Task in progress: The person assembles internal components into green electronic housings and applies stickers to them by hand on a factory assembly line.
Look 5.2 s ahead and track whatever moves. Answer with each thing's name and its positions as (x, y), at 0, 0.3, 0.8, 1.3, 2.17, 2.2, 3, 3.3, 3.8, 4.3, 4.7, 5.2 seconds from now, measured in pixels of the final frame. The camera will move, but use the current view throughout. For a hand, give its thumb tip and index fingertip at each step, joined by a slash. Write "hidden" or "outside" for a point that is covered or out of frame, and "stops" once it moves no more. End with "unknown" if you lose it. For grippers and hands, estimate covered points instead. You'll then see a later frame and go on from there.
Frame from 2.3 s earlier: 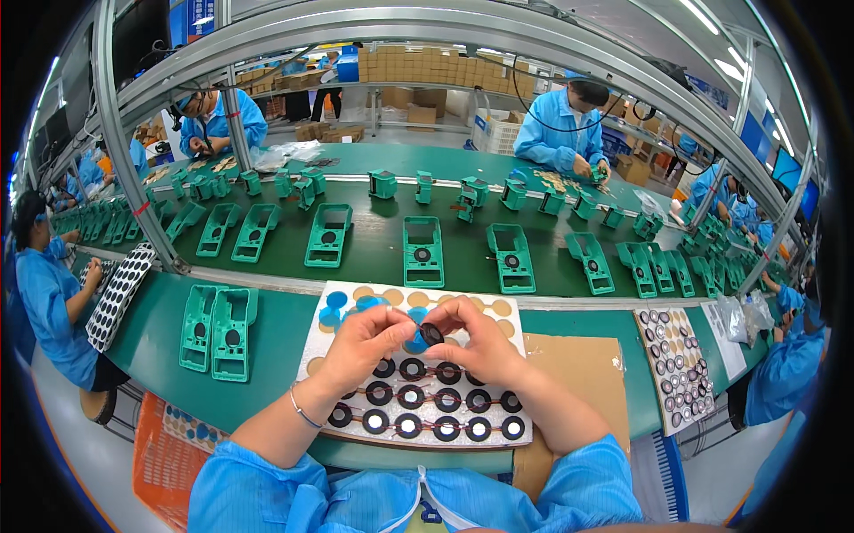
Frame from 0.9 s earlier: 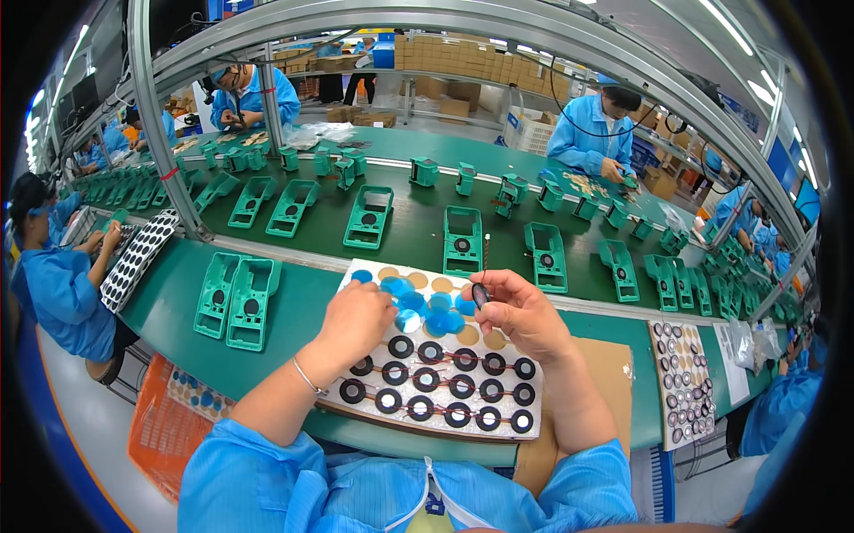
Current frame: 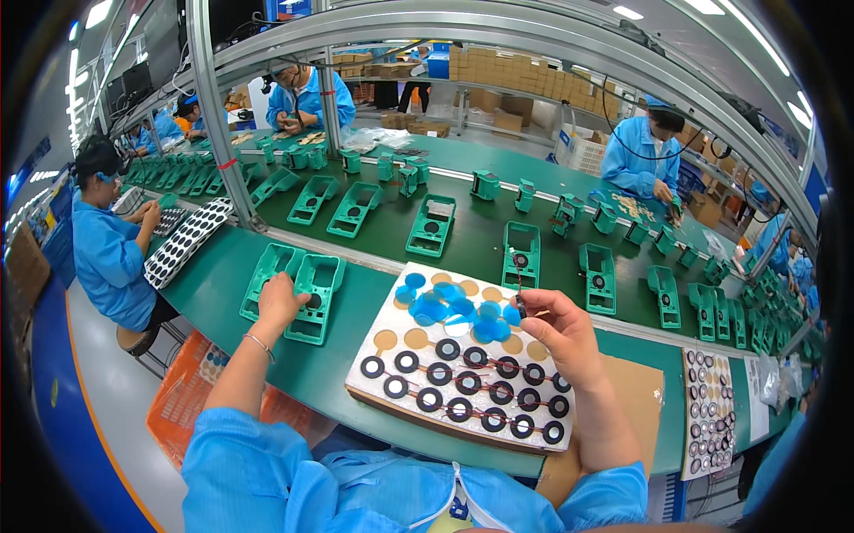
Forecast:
green plastic housing: (315, 298) (327, 297) (452, 304) (488, 320) (498, 310) (500, 311) (491, 237) (493, 248) (515, 246) stops
round black wired speaker: (520, 306) (520, 305) (497, 325) (484, 334) (490, 330) (491, 331) (486, 239) (487, 250) (515, 248) stops
left hand: (306, 299)/(285, 285) (315, 298)/(303, 296) (434, 315)/(438, 293) (466, 349)/(466, 315) (472, 350)/(471, 312) (475, 351)/(474, 313) (483, 236)/(485, 228) (475, 242)/(474, 227) (313, 475)/(324, 470) (364, 427)/(364, 427) (377, 399)/(377, 401) (342, 407)/(342, 408)
right hand: (523, 326)/(522, 294) (524, 322)/(526, 290) (507, 347)/(504, 325) (494, 354)/(486, 333) (510, 326)/(525, 302) (510, 320)/(524, 299) (613, 265)/(613, 254) (610, 261)/(612, 255) (603, 314)/(615, 318) (585, 391)/(612, 367) (580, 405)/(607, 377) (580, 405)/(605, 376)

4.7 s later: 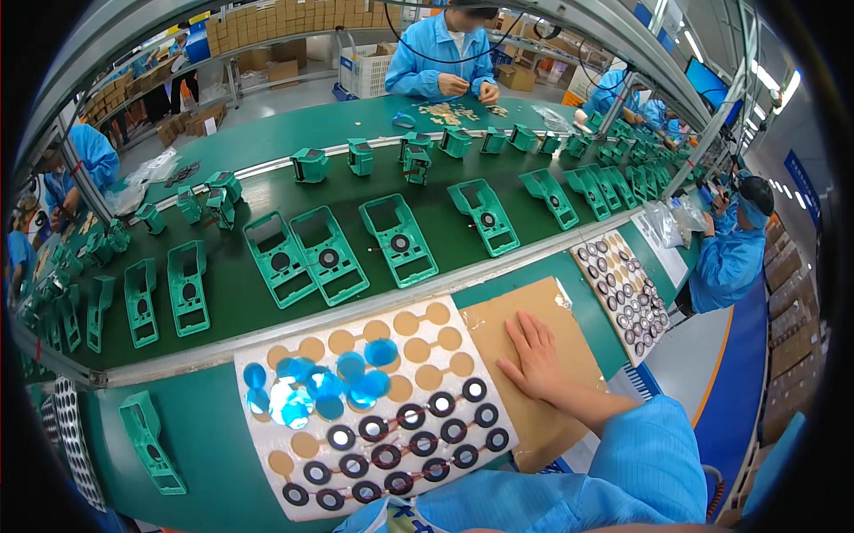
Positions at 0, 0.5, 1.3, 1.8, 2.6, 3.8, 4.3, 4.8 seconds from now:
round black wired speaker: (372, 428) (372, 428) (372, 428) (372, 428) hidden (355, 364) (351, 336) (376, 285)
left hand: (315, 445)/(315, 445) (296, 475)/(297, 474) outside (313, 274)/(308, 277) (378, 432)/(379, 421) (327, 332)/(324, 321) (332, 342)/(339, 343) (331, 375)/(331, 374)
right hand: (501, 364)/(513, 325) (501, 365)/(511, 325) (469, 296)/(475, 264) (393, 310)/(392, 305) (392, 385)/(389, 378) (369, 352)/(333, 339) (360, 354)/(340, 317) (384, 297)/(366, 263)

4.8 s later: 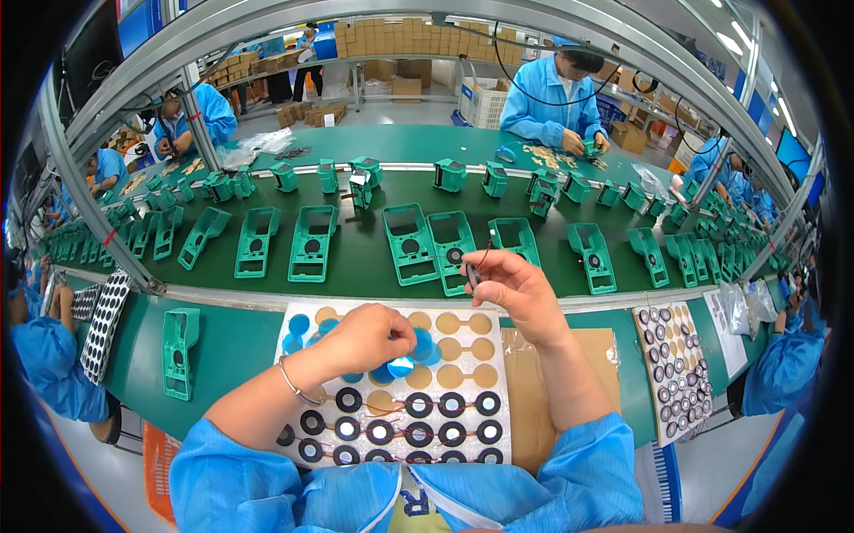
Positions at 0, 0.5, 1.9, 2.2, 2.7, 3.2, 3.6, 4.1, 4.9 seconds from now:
green plastic housing: (410, 244) (410, 244) (412, 294) (410, 295) (398, 279) (414, 275) (385, 253) (373, 255) (373, 255)
round black wired speaker: (472, 276) (481, 265) (415, 304) (413, 305) (405, 294) (413, 287) (384, 256) (372, 260) (372, 260)
round black wired speaker: (486, 402) (486, 402) (486, 402) (486, 402) (486, 402) (486, 402) (486, 402) (466, 398) (433, 390)
left hand: (406, 348)/(405, 348) (406, 283)/(395, 280) (398, 320)/(397, 302) (396, 322)/(394, 303) (385, 316)/(384, 296) (392, 299)/(391, 286) (377, 250)/(371, 250) (322, 342)/(329, 335) (287, 339)/(290, 321)
right hand: (475, 289)/(468, 259) (490, 277)/(477, 244) (429, 324)/(417, 306) (432, 326)/(412, 307) (430, 301)/(438, 271) (418, 283)/(418, 276) (423, 387)/(428, 378) (433, 416)/(421, 390) (423, 390)/(420, 386)

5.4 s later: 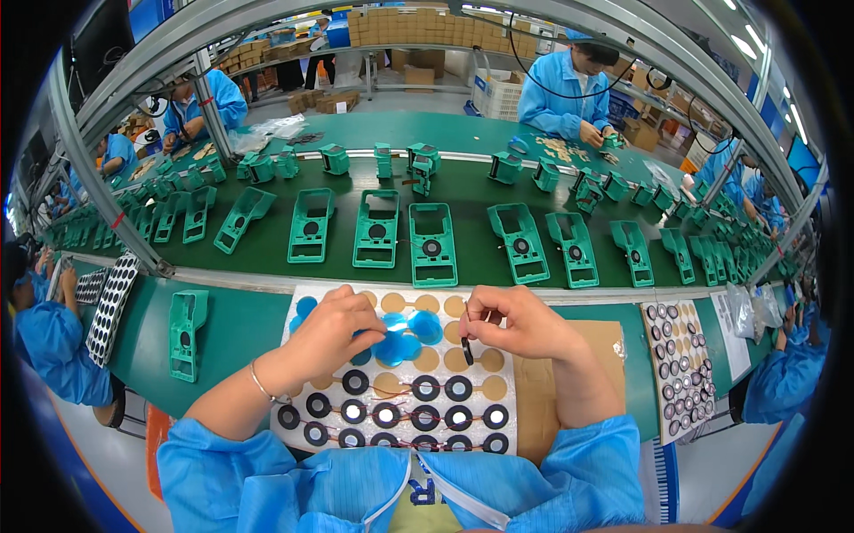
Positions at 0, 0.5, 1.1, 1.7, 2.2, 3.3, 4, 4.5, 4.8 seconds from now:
green plastic housing: (378, 229) (378, 229) (378, 229) (378, 229) (378, 229) (378, 229) (361, 227) (373, 257) (371, 269)
round black wired speaker: (467, 350) (436, 327) (412, 317) (398, 308) (385, 302) (434, 242) (397, 258) (368, 266) (367, 281)
left hand: (377, 341)/(381, 331) (424, 323)/(431, 309) (399, 305)/(404, 303) (389, 307)/(396, 314) (378, 302)/(389, 309) (369, 232)/(361, 235) (349, 235)/(349, 236) (354, 275)/(357, 268) (352, 291)/(360, 276)
right hand: (469, 329)/(479, 324) (446, 312)/(451, 310) (418, 331)/(421, 307) (415, 329)/(409, 307) (408, 320)/(398, 295) (450, 254)/(443, 223) (408, 279)/(408, 257) (397, 291)/(388, 268) (393, 304)/(373, 281)

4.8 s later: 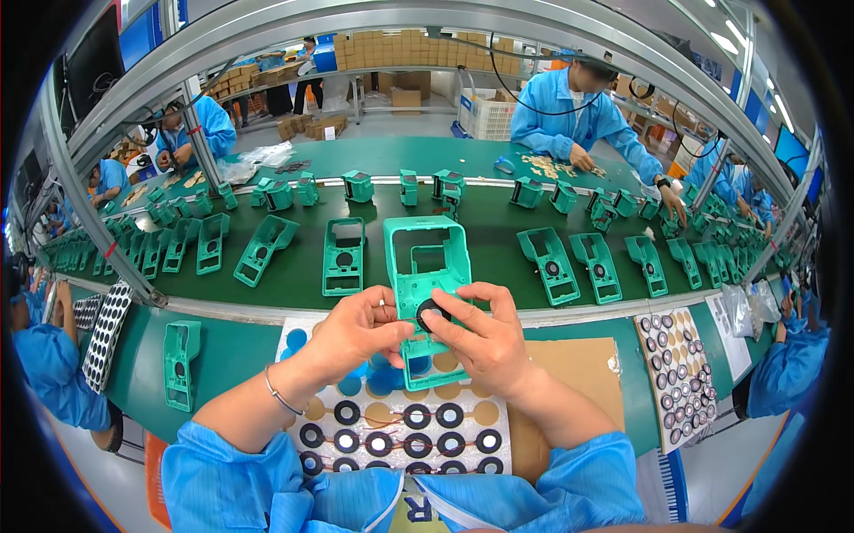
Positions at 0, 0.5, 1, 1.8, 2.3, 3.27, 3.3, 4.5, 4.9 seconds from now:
green plastic housing: hidden hidden hidden (477, 267) (490, 265) (488, 253) stops
green plastic housing: (430, 302) (413, 303) (432, 279) (405, 252) (422, 259) stops
round black wired speaker: (432, 316) (415, 313) (431, 301) (402, 256) (423, 266) stops
round black wired speaker: (450, 414) (450, 414) (450, 414) (450, 414) (450, 414) (387, 403) (387, 391) (346, 328) (339, 333)
left hand: (412, 326)/(413, 310) (394, 325)/(396, 311) (408, 319)/(403, 295) (390, 253)/(386, 254) (353, 280)/(357, 263) (382, 405)/(385, 394) (382, 397)/(385, 386) (360, 329)/(369, 336) (357, 332)/(363, 339)
right hand: (449, 336)/(433, 315) (433, 336)/(417, 312) (438, 301)/(428, 286) (489, 265)/(490, 257) (476, 290)/(503, 255) (404, 344)/(396, 322) (402, 357)/(391, 331) (382, 349)/(372, 316) (377, 351)/(366, 319)

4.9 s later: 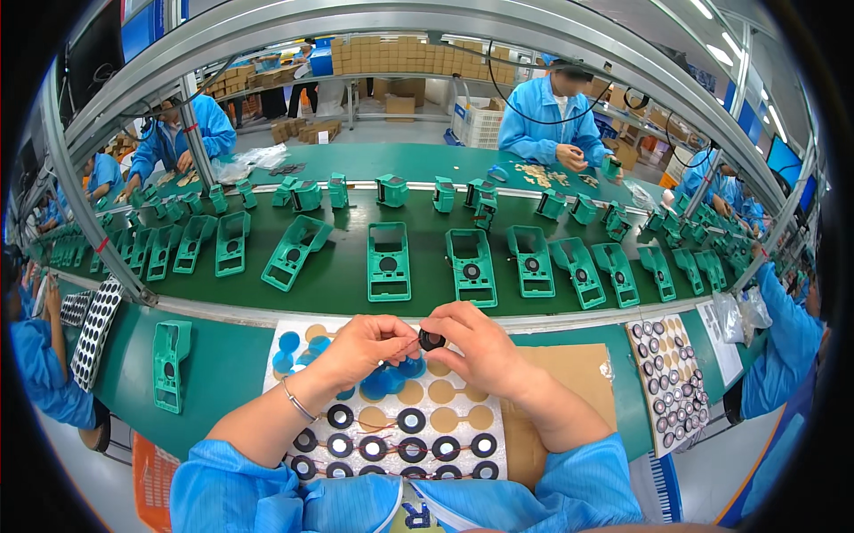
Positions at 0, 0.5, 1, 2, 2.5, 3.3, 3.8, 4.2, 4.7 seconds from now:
green plastic housing: (388, 261) (388, 261) (388, 261) (400, 294) (401, 304) (391, 301) (398, 298) (390, 253) (361, 264)
round black wired speaker: (431, 338) (463, 295) (460, 284) (417, 301) (403, 315) (391, 313) (397, 319) (387, 256) (361, 268)
left hand: (412, 338)/(416, 345) (391, 354)/(392, 350) (373, 297)/(370, 289) (381, 315)/(380, 307) (388, 336)/(386, 317) (380, 336)/(377, 316) (385, 349)/(380, 325) (377, 263)/(375, 262) (342, 305)/(345, 292)
right hand: (434, 357)/(427, 324) (471, 315)/(463, 278) (463, 307)/(457, 265) (423, 323)/(418, 298) (423, 343)/(402, 313) (410, 332)/(392, 309) (401, 319)/(397, 305) (430, 282)/(443, 271) (361, 426)/(360, 420)

